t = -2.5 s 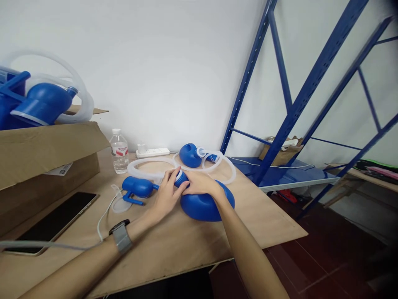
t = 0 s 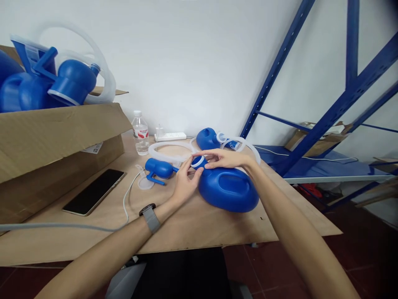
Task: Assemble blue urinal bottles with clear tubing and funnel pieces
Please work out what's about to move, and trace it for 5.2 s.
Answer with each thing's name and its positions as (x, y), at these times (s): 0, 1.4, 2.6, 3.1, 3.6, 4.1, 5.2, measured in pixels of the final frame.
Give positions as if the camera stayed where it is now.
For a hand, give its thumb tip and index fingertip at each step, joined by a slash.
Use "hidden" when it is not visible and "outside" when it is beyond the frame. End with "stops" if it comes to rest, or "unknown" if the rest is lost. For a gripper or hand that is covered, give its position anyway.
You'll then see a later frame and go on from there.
large blue urinal bottle: (228, 188) (234, 181) (239, 180) stops
blue funnel piece with handle: (159, 169) (166, 169) (191, 163) (186, 177) (184, 181) stops
white plastic ring: (198, 161) (207, 156) (210, 155) stops
white plastic ring: hidden hidden (167, 176) (169, 176) (165, 162) (172, 169) (170, 171)
left hand: (201, 166)/(195, 154) (170, 160)/(170, 153) (153, 162)/(157, 155) (173, 179)/(174, 169) (162, 159)/(170, 155) (173, 172)/(171, 169) (176, 173)/(178, 160)
right hand: (206, 168)/(193, 156) (214, 164)/(203, 152) (185, 170)/(187, 152) (190, 178)/(183, 163) (186, 179)/(177, 169) (186, 178)/(176, 168) (187, 174)/(180, 169)

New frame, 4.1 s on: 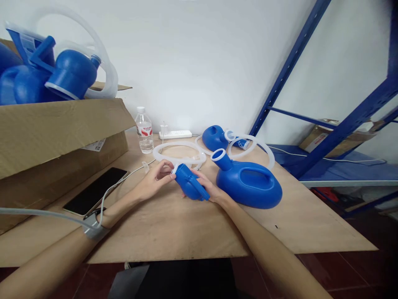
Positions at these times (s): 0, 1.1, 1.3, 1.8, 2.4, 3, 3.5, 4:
white plastic ring: (175, 169) (174, 171) (178, 168) (179, 170) (187, 158) stops
left hand: (176, 173)/(175, 170) (180, 174)/(182, 159) (182, 170)/(185, 156) (187, 174)/(187, 159) (193, 180)/(182, 152) (201, 203)/(182, 152) (200, 206)/(185, 156) (201, 202)/(185, 154)
right hand: (191, 179)/(181, 168) (192, 176)/(185, 169) (194, 172)/(189, 169) (196, 172)/(184, 163) (197, 170)/(191, 155) (199, 167)/(194, 155) (198, 171)/(193, 154) (200, 166)/(196, 152)

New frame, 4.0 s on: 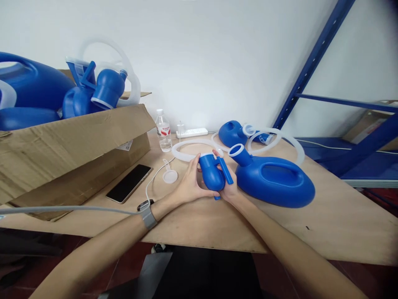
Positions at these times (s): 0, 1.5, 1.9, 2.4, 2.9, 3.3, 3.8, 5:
blue funnel piece with handle: (212, 174) (210, 180) (208, 182) (211, 183) stops
white plastic ring: (206, 154) (194, 168) (193, 171) (195, 175) hidden hidden hidden hidden
translucent round lid with strap: (170, 176) (187, 163) (193, 170) (194, 174) (202, 172) (198, 175) (198, 172) (199, 172)
left hand: (219, 197)/(202, 151) (191, 152)/(192, 152) (195, 161)/(199, 164) (199, 162)/(205, 160) (204, 170)/(202, 174) (204, 174)/(196, 181) (200, 166)/(204, 174) (201, 169)/(197, 177)
right hand: (218, 161)/(213, 149) (209, 168)/(200, 163) (208, 169)/(199, 161) (207, 171)/(201, 155) (209, 168)/(200, 160) (207, 175)/(198, 162) (211, 172)/(199, 162) (210, 167)/(197, 163)

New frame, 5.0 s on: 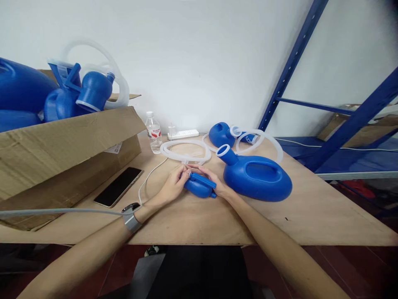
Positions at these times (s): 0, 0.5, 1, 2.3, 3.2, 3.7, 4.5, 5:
blue funnel piece with handle: (200, 185) (194, 177) (191, 178) (194, 174) (171, 160) (174, 163) (176, 166) (177, 165)
white plastic ring: hidden hidden hidden hidden (155, 157) (155, 160) (153, 166) (157, 162)
translucent round lid with strap: (187, 172) hidden hidden (184, 172) (154, 157) (154, 160) (152, 166) (156, 162)
coiled clear tubing: (186, 150) (186, 150) (186, 150) (186, 150) (188, 150) (193, 153) (197, 154) (199, 154)
left hand: (190, 169)/(187, 178) (188, 174)/(184, 181) (186, 171)/(184, 176) (190, 172)/(193, 164) (162, 150)/(158, 155) (167, 153)/(161, 154) (170, 160)/(163, 160) (170, 156)/(165, 159)
right hand: (198, 167)/(186, 164) (186, 175)/(185, 165) (190, 176)/(184, 171) (201, 162)/(197, 159) (193, 168)/(195, 168) (192, 173)/(195, 171) (192, 173)/(196, 169) (189, 175)/(194, 171)

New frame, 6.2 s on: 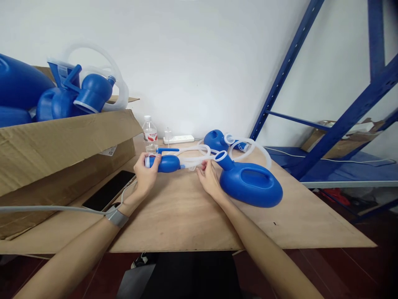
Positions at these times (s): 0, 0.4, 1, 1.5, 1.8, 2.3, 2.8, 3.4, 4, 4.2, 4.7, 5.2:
blue funnel piece with handle: (165, 163) (164, 162) (165, 163) (167, 164) (168, 165) (169, 166) (170, 166) (171, 166) (173, 166) stops
coiled clear tubing: (193, 155) (192, 155) (194, 156) (194, 158) (194, 158) (196, 158) (197, 158) (198, 158) (200, 158) (200, 159) (200, 157) (201, 153)
right hand: (199, 169)/(200, 164) (200, 164)/(202, 163) (201, 162)/(200, 166) (190, 170)/(188, 172) (188, 170)/(183, 176) (188, 170)/(194, 180) (188, 171)/(194, 179) (186, 171)/(193, 180) (181, 177)/(190, 183) (183, 173)/(187, 183) (184, 171)/(184, 177) (188, 168)/(187, 174)

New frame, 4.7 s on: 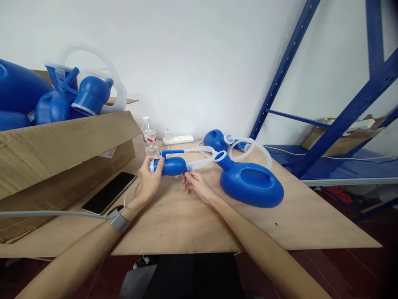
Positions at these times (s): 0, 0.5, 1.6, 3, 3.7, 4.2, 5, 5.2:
white plastic ring: (152, 166) (154, 166) (159, 172) (153, 167) (153, 167) (155, 168) (159, 170) (159, 170)
translucent round lid with strap: (150, 166) (153, 166) (159, 172) (153, 167) (153, 167) (155, 168) (158, 170) (158, 170)
coiled clear tubing: (199, 157) (200, 154) (194, 147) (201, 152) (202, 152) (204, 152) (205, 151) (207, 150)
left hand: (162, 158)/(159, 160) (165, 160)/(161, 161) (172, 169)/(166, 163) (163, 157)/(161, 163) (163, 158)/(161, 164) (165, 158)/(162, 164) stops
right hand: (183, 172)/(183, 178) (188, 168)/(186, 175) (190, 165)/(191, 172) (189, 167)/(186, 172) (188, 169)/(187, 175) (189, 168)/(190, 174) (195, 163)/(194, 169) (196, 161)/(194, 167)

